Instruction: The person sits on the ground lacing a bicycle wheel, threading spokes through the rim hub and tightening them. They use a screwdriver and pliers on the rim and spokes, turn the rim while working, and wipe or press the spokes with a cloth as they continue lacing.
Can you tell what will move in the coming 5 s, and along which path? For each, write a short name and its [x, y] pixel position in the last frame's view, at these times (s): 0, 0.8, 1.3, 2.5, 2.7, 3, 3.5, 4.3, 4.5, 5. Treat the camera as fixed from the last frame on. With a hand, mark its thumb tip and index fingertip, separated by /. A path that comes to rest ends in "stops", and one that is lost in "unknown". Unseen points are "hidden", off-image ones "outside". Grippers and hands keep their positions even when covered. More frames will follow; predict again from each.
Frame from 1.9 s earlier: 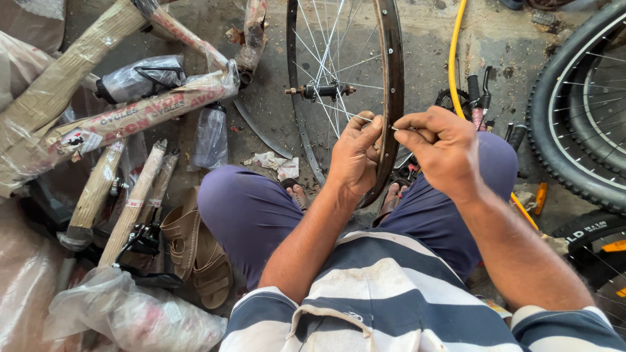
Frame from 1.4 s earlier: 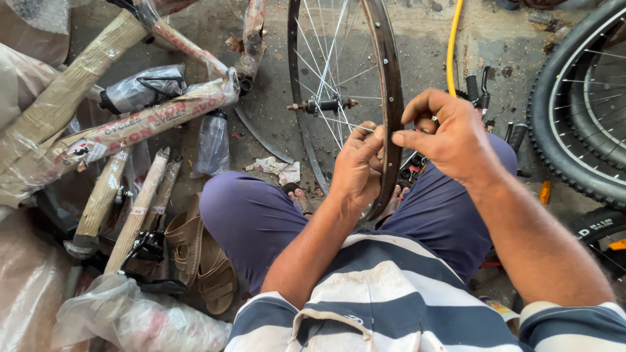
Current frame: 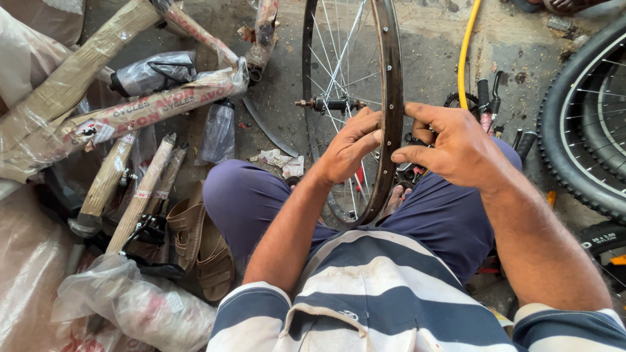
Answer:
spoked bicycle wheel without tire: [352, 105] [350, 99] [349, 100] [357, 101] [358, 100] [358, 92] [354, 89] [355, 87] [356, 87] [352, 79]
left hand: [383, 137]/[392, 137] [373, 129]/[381, 128] [372, 127]/[384, 123] [367, 141]/[358, 134] [376, 149]/[377, 144] [382, 132]/[384, 125] [384, 121]/[384, 115] [385, 118]/[384, 111] [386, 119]/[385, 112] [383, 119]/[381, 107]
right hand: [397, 158]/[391, 107] [391, 149]/[385, 96] [391, 148]/[384, 94] [407, 125]/[405, 79] [408, 117]/[407, 75] [426, 123]/[421, 114] [429, 150]/[417, 150] [404, 143]/[407, 133] [402, 139]/[406, 131] [397, 120]/[408, 106]

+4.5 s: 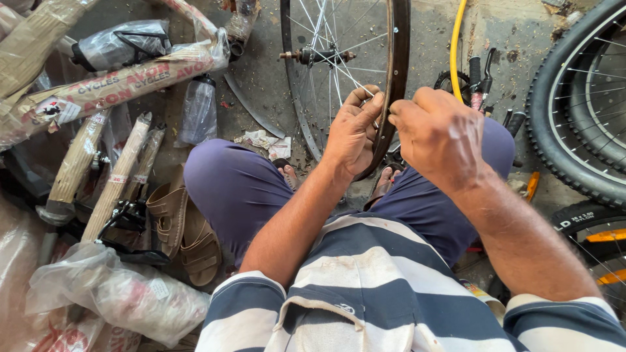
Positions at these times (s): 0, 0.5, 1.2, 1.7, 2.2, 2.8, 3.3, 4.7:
left hand: [376, 97]/[375, 89] [372, 97]/[371, 84] [367, 89]/[368, 78] [369, 89]/[369, 79] [372, 86]/[374, 78] [371, 84]/[376, 79] [308, 71]/[301, 71] [303, 71]/[303, 73]
right hand: [392, 118]/[396, 110] [387, 98]/[399, 82] [357, 30]/[377, 27] [356, 30]/[374, 25] [358, 30]/[376, 21] [357, 28]/[375, 17] [362, 28]/[378, 17] [351, 32]/[372, 24]

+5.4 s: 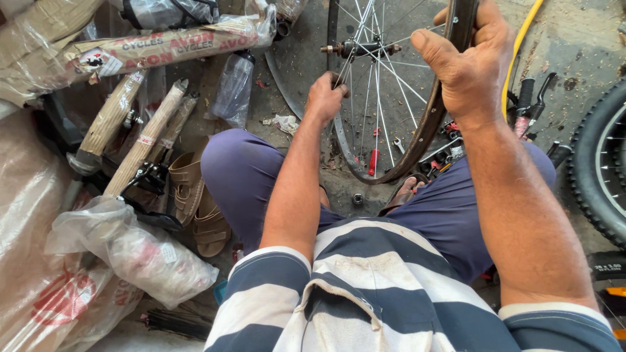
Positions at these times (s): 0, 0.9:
left hand: [346, 86]/[342, 80] [380, 128]/[358, 135]
right hand: [418, 39]/[442, 31] [419, 25]/[442, 19]

